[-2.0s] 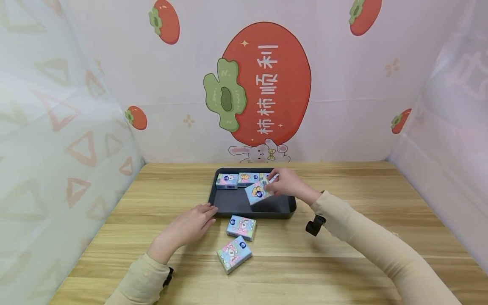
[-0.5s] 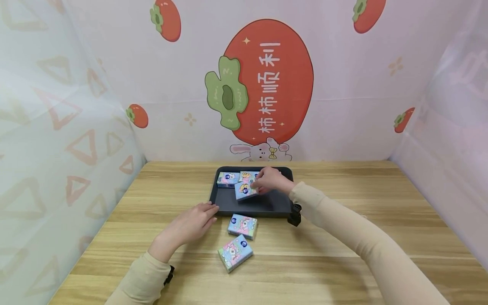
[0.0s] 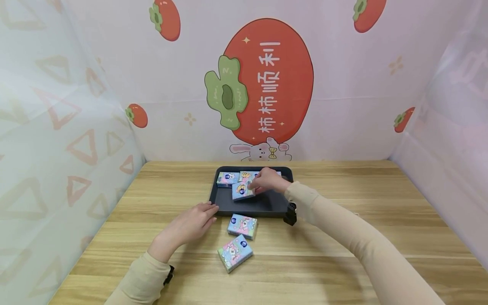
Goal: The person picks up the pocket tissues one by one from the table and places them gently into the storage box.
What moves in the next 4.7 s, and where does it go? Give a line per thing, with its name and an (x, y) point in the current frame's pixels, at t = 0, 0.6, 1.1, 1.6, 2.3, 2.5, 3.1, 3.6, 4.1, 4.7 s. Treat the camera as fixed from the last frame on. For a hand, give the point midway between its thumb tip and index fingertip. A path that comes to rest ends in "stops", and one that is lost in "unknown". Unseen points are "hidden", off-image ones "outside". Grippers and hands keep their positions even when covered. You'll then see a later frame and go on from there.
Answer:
blue pocket tissue pack with orange cartoon: (243, 191) (240, 190) (237, 190) (234, 190) (230, 190) (229, 190) stops
right hand: (246, 188) (245, 187) (242, 187) (239, 187) (235, 188) stops

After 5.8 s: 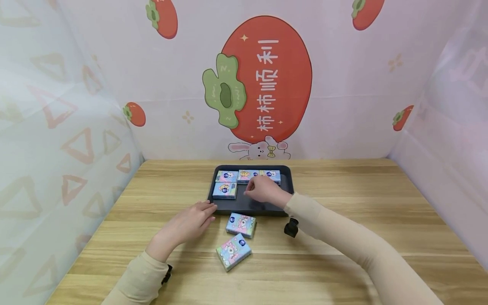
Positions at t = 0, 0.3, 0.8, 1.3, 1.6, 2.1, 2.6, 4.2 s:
right hand: (242, 195) (245, 198) (247, 208) (248, 219) (248, 223) (244, 224) (242, 226) (247, 225)

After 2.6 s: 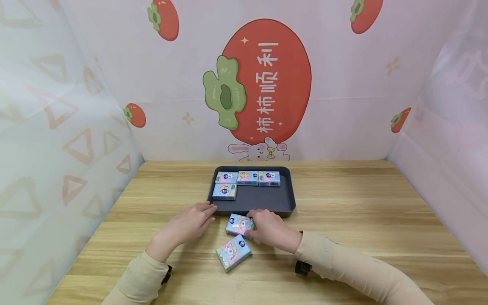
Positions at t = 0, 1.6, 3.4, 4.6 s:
blue pocket tissue pack with pink cartoon: (240, 225) (244, 226) (248, 223) (255, 204)
right hand: (242, 226) (247, 226) (252, 220) (257, 200)

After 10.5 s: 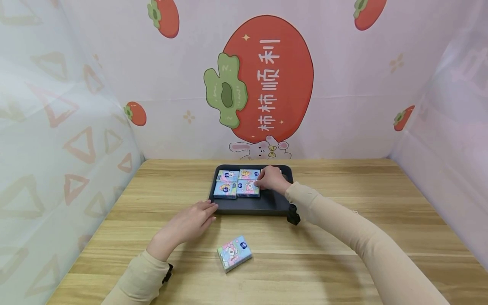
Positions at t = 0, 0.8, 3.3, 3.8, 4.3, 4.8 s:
right hand: (252, 183) (254, 184) (245, 203) (240, 217) (237, 230) (235, 242)

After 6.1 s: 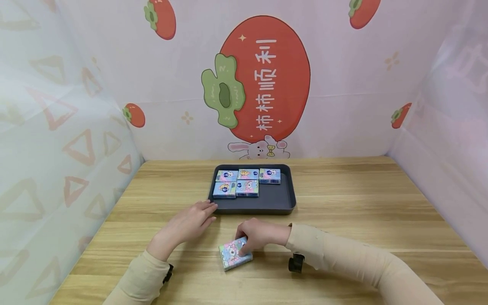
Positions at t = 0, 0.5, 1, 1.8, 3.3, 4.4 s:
blue pocket tissue pack with pink cartoon: (236, 253) (236, 253) (237, 252) (243, 248) (256, 229) (264, 210)
right hand: (235, 251) (235, 252) (236, 251) (243, 243) (256, 224) (267, 205)

